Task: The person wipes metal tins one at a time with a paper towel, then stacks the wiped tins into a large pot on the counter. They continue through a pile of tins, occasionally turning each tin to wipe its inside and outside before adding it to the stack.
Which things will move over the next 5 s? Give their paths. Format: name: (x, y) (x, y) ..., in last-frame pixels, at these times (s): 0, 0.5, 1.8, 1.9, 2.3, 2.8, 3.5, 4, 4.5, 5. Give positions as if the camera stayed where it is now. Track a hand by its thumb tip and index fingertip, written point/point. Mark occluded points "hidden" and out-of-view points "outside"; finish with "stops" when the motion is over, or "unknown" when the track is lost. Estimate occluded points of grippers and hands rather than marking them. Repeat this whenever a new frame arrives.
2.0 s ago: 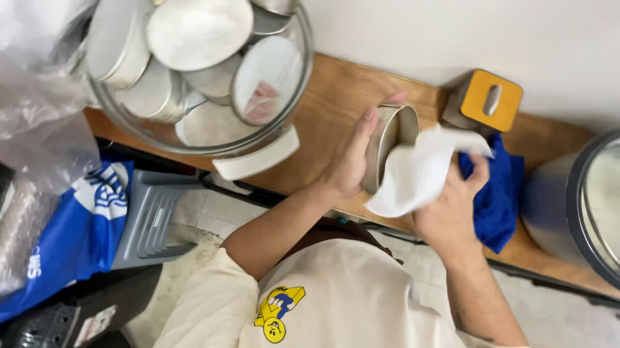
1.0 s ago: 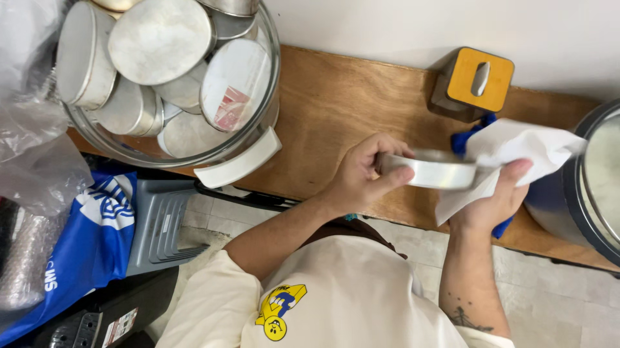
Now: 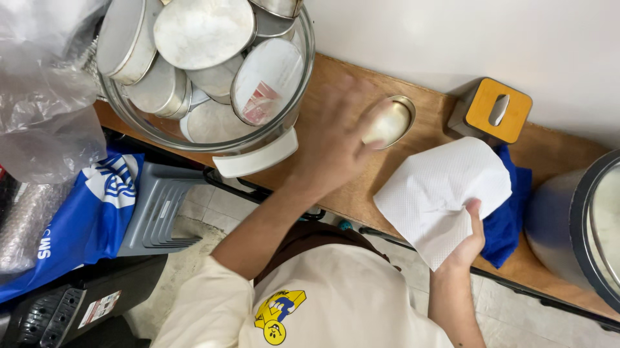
white paper towel: (443, 196) (446, 197) (419, 262) (448, 256) (493, 224) (456, 184) (458, 227) (461, 213) (412, 200) (418, 209)
oval metal tin with red label: (267, 80) (254, 69) (428, 179) (443, 189) (442, 207) (456, 222) (408, 112) stops
oval metal tin: (204, 31) (204, 31) (204, 31) (204, 31) (204, 31) (204, 31) (204, 31) (231, 43) (405, 162) (399, 167)
left hand: (379, 142)/(384, 97) (246, 81)/(223, 49) (413, 182)/(429, 157) (445, 224)/(439, 165) (438, 205)/(434, 199) (450, 259)/(441, 248) (342, 81)/(330, 22) (273, 99)/(193, 16) (379, 176)/(412, 176) (371, 156)/(416, 165)
right hand: (476, 199)/(457, 172) (478, 203)/(458, 178) (420, 245)/(416, 228) (449, 231)/(442, 211) (510, 197)/(491, 192) (503, 203)/(472, 177) (486, 218)/(461, 202) (491, 214)/(475, 189) (396, 238)/(395, 214) (400, 250)/(393, 223)

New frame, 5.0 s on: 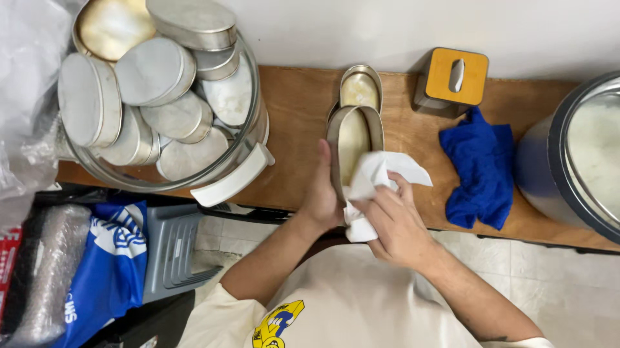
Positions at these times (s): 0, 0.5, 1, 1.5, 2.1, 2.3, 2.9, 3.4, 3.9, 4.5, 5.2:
white paper towel: (378, 184) (493, 131) (445, 144) (415, 193) (450, 188) (446, 184) (419, 177) (395, 157) (443, 175) (420, 171) (415, 180)
oval metal tin: (355, 150) (417, 163) (426, 181) (403, 133) (385, 130) stops
oval metal tin: (155, 72) (155, 72) (155, 72) (155, 72) (155, 72) (159, 72) (375, 161) (369, 168) (394, 182) (404, 174) (363, 93)
left hand: (322, 148)/(367, 145) (382, 177)/(375, 173) (417, 215)/(413, 205) (397, 165)/(391, 160) (212, 81)/(160, 18) (188, 115)/(142, 34) (383, 183)/(370, 121) (353, 152)/(384, 147) (395, 200)/(363, 139) (396, 196)/(400, 199) (373, 121)/(374, 104)
right hand: (372, 225)/(357, 202) (525, 153)/(507, 128) (455, 152)/(443, 134) (437, 192)/(425, 182) (474, 189)/(463, 167) (472, 184)/(458, 161) (414, 194)/(405, 167) (386, 182)/(382, 166) (428, 190)/(418, 165) (414, 182)/(417, 135) (445, 176)/(424, 160)

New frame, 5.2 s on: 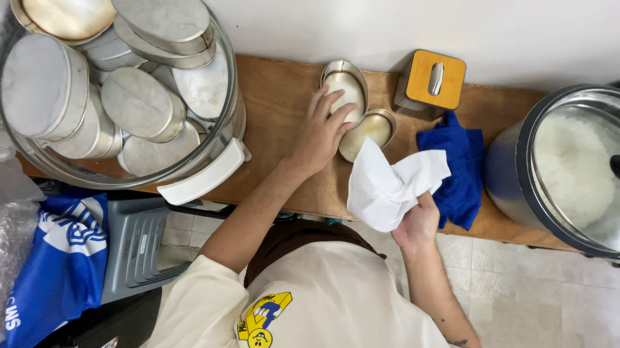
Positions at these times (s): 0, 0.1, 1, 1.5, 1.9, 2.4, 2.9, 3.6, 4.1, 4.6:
white paper towel: (392, 184) (394, 185) (397, 181) (366, 172) (384, 187) (423, 210) (401, 174) (416, 192) (425, 193) (420, 182)
oval metal tin: (142, 103) (142, 103) (180, 104) (341, 156) (356, 175) (385, 184) (365, 155) (389, 136) (373, 124) (373, 124)
oval metal tin: (165, 19) (165, 19) (165, 19) (165, 19) (165, 19) (165, 19) (165, 19) (165, 19) (165, 19) (192, 4)
left hand: (354, 123)/(356, 105) (347, 119)/(349, 88) (197, 144)/(159, 92) (327, 156)/(347, 135) (345, 168)/(370, 152) (387, 225)/(385, 167) (358, 176)/(354, 171) (384, 173)/(381, 168) (232, 44)/outside (215, 59)/outside
right hand: (421, 181)/(402, 164) (426, 184)/(407, 167) (428, 181)/(408, 161) (356, 214)/(353, 199) (362, 210)/(364, 176) (409, 210)/(404, 189) (397, 188)/(404, 165) (428, 195)/(419, 184) (443, 197)/(433, 181) (443, 185)/(434, 166)

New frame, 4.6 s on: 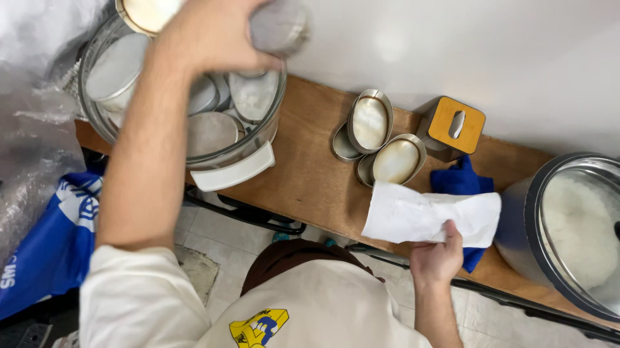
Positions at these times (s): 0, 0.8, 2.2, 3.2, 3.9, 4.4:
white paper towel: (431, 217) (413, 166) (535, 245) (323, 182) (389, 196) (428, 180)
oval metal tin: (271, 26) (388, 218) (360, 192) (350, 213) (311, 112) (311, 112)
oval metal tin: (223, 52) (223, 52) (223, 52) (223, 52) (223, 52) (236, 35)
left hand: (275, 73)/(279, 0) (381, 178)/(410, 184) (356, 159)/(364, 167) (332, 254)/(334, 246) (348, 157)/(349, 124) (238, 79)/(252, 3)
right hand: (453, 222)/(446, 204) (401, 203)/(402, 187) (514, 249)/(511, 223) (356, 213)/(340, 204) (412, 191)/(398, 175) (449, 187)/(438, 165)

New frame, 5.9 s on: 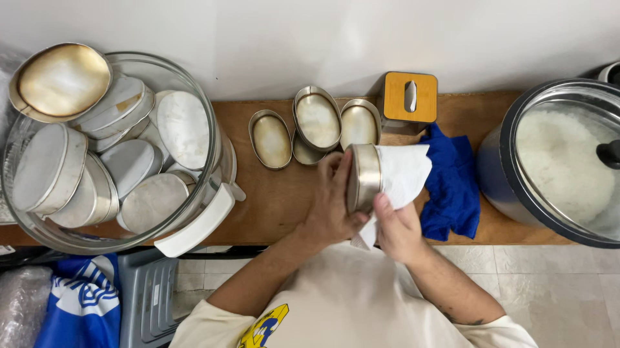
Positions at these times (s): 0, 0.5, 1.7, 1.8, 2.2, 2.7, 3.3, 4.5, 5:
white paper towel: (399, 179) (416, 151) (344, 185) (332, 189) (359, 197) (343, 199) (319, 201) (301, 231) (374, 211)
oval metal tin: (363, 179) (341, 195) (304, 175) (276, 141) (258, 153) stops
gold-tinted oval metal tin: (61, 82) (61, 82) (61, 82) (61, 82) (61, 82) (75, 87) (275, 242) (270, 215) (326, 233)
left hand: (371, 205)/(344, 146) (325, 204)/(317, 186) (304, 230)/(302, 223) (291, 184)/(286, 182) (275, 250)/(272, 207) (35, 81)/(27, 65) (267, 280)/(268, 219) (245, 247)/(268, 183) (277, 216)/(286, 215)
right hand: (372, 197)/(360, 182) (437, 170)/(417, 157) (335, 209)/(312, 192) (333, 223)/(316, 201) (377, 210)/(365, 190) (360, 206)/(364, 191) (302, 240)/(307, 217) (278, 289)/(277, 281) (407, 216)/(387, 213)

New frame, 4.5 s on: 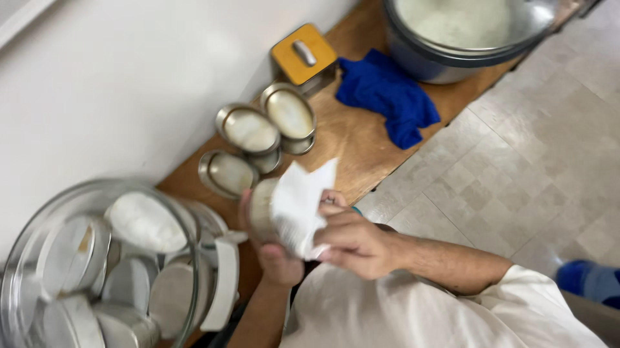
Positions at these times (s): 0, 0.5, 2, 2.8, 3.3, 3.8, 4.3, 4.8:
white paper towel: (302, 205) (347, 149) (337, 167) (318, 172) (298, 192) (317, 187) (300, 147) (289, 174)
gold-tinted oval metal tin: (271, 215) (326, 194) (219, 169) stops
oval metal tin: (70, 324) (70, 324) (56, 338) (277, 210) (274, 216) (298, 213) (279, 200) (332, 176)
left hand: (270, 249)/(249, 193) (277, 211)/(285, 206) (78, 310)/(26, 335) (281, 245)/(238, 204) (255, 229)/(271, 194) (332, 238)/(285, 205) (292, 213)/(279, 206) (354, 229)/(329, 214)
right hand: (321, 260)/(316, 255) (371, 131)/(357, 143) (358, 153)/(334, 145) (325, 207)/(309, 211) (299, 215)/(281, 197) (316, 210)/(299, 192) (325, 177)/(322, 152) (350, 169)/(332, 171)

